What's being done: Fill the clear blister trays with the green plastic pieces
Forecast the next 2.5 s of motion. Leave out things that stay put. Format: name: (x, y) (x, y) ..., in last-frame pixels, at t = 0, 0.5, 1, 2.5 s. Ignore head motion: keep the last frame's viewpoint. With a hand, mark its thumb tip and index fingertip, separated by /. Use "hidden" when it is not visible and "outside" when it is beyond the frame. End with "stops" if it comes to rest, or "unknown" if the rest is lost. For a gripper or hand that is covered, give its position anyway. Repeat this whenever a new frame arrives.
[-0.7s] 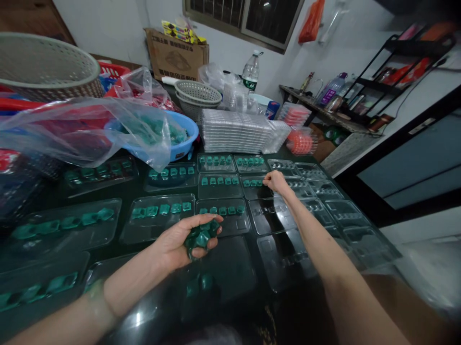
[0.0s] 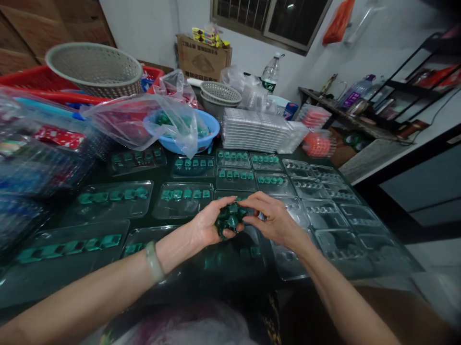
handful of green plastic pieces: (230, 218) (233, 227) (236, 223) (241, 224)
left hand: (236, 198)/(242, 208) (246, 210)/(247, 209) (248, 209)/(247, 207) (254, 209)/(251, 211)
right hand: (247, 218)/(238, 208) (252, 212)/(251, 210) (254, 214)/(253, 207) (258, 214)/(261, 207)

